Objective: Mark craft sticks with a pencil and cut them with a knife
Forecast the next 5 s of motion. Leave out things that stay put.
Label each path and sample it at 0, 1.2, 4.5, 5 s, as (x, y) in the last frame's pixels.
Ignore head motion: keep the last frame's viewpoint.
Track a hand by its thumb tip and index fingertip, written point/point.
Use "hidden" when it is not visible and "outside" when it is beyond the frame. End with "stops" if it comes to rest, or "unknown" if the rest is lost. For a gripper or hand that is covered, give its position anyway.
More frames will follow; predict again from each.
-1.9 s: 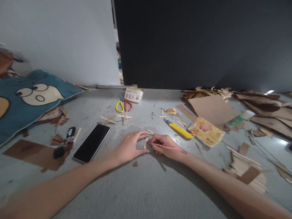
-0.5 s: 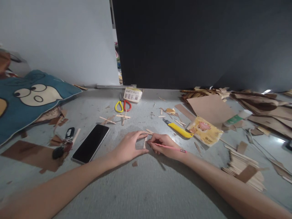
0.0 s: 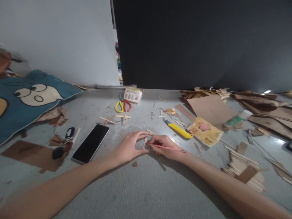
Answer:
pink pencil: (166, 147) (166, 148) (165, 140) (165, 140)

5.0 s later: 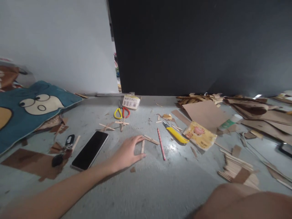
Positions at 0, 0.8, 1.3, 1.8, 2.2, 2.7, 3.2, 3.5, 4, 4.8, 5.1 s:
yellow utility knife: (175, 134) (175, 134) (175, 134) (174, 133) (176, 130) (186, 140) (168, 141) (171, 137) (167, 127) (159, 130) (160, 130)
short wooden craft stick: (143, 147) (142, 150) (143, 150) (143, 150) (143, 149) (147, 142) (145, 138) (143, 137) (145, 133) (145, 136) (146, 136)
left hand: (142, 155)/(143, 139) (144, 155)/(145, 147) (143, 158)/(146, 146) (143, 156)/(147, 145) (144, 155)/(145, 144) (151, 147)/(150, 139) (147, 142)/(146, 135) (146, 142)/(144, 134) (146, 138)/(146, 132) (148, 142)/(147, 130) (148, 142)/(147, 131)

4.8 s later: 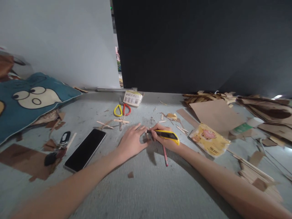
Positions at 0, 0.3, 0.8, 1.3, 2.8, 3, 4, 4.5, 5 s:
yellow utility knife: (165, 135) (165, 136) (164, 135) (163, 136) (163, 138) (163, 136) (160, 139) stops
black smartphone: (85, 150) (85, 150) (85, 150) (85, 150) (85, 150) (85, 150) (99, 137) (88, 152) (121, 140)
left hand: (150, 141)/(149, 129) (149, 141)/(149, 130) (149, 142)/(148, 130) (150, 143)/(148, 128) (150, 140)/(147, 128) (150, 141)/(148, 128) (110, 136)/(99, 143) (100, 149)/(91, 152) (112, 113)/(132, 127)

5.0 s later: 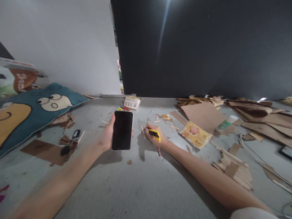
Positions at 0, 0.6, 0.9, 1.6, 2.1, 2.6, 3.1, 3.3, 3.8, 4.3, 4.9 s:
yellow utility knife: (153, 133) (154, 133) (154, 133) (156, 131) (158, 131) (159, 127) (163, 126) (159, 132) (158, 134) (157, 134) (159, 132)
black smartphone: (122, 130) (132, 126) (127, 129) (97, 138) stops
left hand: (116, 111)/(131, 124) (121, 108)/(141, 119) (116, 112)/(134, 122) (100, 126)/(96, 130) (146, 138)/(145, 129) stops
right hand: (145, 130)/(148, 133) (145, 130)/(148, 133) (145, 130)/(148, 133) (146, 127)/(149, 132) (146, 127)/(149, 132) (147, 124)/(149, 130) (150, 122)/(150, 127) (148, 127)/(148, 131) stops

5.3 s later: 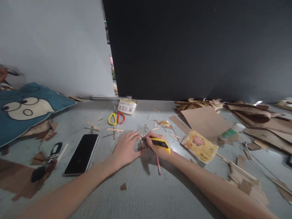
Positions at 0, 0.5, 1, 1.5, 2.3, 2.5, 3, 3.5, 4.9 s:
yellow utility knife: (159, 144) (155, 147) (156, 148) (162, 144) (161, 150) (159, 145) (156, 139) (153, 172) (156, 174)
short wooden craft stick: (142, 141) (142, 141) (142, 140) (145, 147) (149, 156) (145, 150) (145, 150) (145, 150) (146, 140)
left hand: (144, 149)/(143, 137) (144, 149)/(143, 138) (144, 148)/(144, 140) (136, 144)/(143, 141) (135, 144)/(140, 146) (135, 145)/(139, 145) (134, 146)/(140, 145) (137, 145)/(141, 146) (138, 147)/(148, 142)
right hand: (146, 137)/(146, 142) (144, 141)/(146, 143) (144, 144)/(146, 145) (147, 142)/(148, 145) (147, 151)/(152, 154) (144, 148)/(145, 147) (144, 140)/(146, 132) (156, 124)/(155, 138) (151, 170)/(151, 158)

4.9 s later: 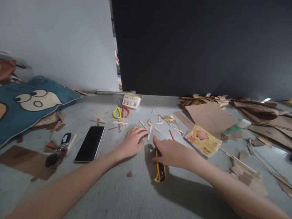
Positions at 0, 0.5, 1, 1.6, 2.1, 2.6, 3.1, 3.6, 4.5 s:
yellow utility knife: (159, 164) (160, 166) (166, 126) (163, 129) (161, 129) (161, 129) (159, 129) (164, 129) (170, 126)
short wooden craft stick: (150, 133) (147, 132) (151, 144) (154, 149) (155, 149) (155, 149) (154, 149) (154, 148) (147, 140)
left hand: (142, 139)/(151, 135) (145, 139)/(150, 133) (154, 151)/(152, 148) (157, 159)/(155, 140) (157, 159)/(154, 142) (157, 158)/(154, 140) (156, 158)/(155, 142) (156, 159)/(153, 138) (150, 147)/(149, 137)
right hand: (155, 160)/(155, 150) (172, 168)/(159, 166) (160, 136)/(164, 138) (156, 116)/(164, 126) (155, 117)/(162, 126) (154, 117)/(162, 127) (151, 121)/(161, 129) (159, 119)/(167, 128) (168, 115)/(167, 119)

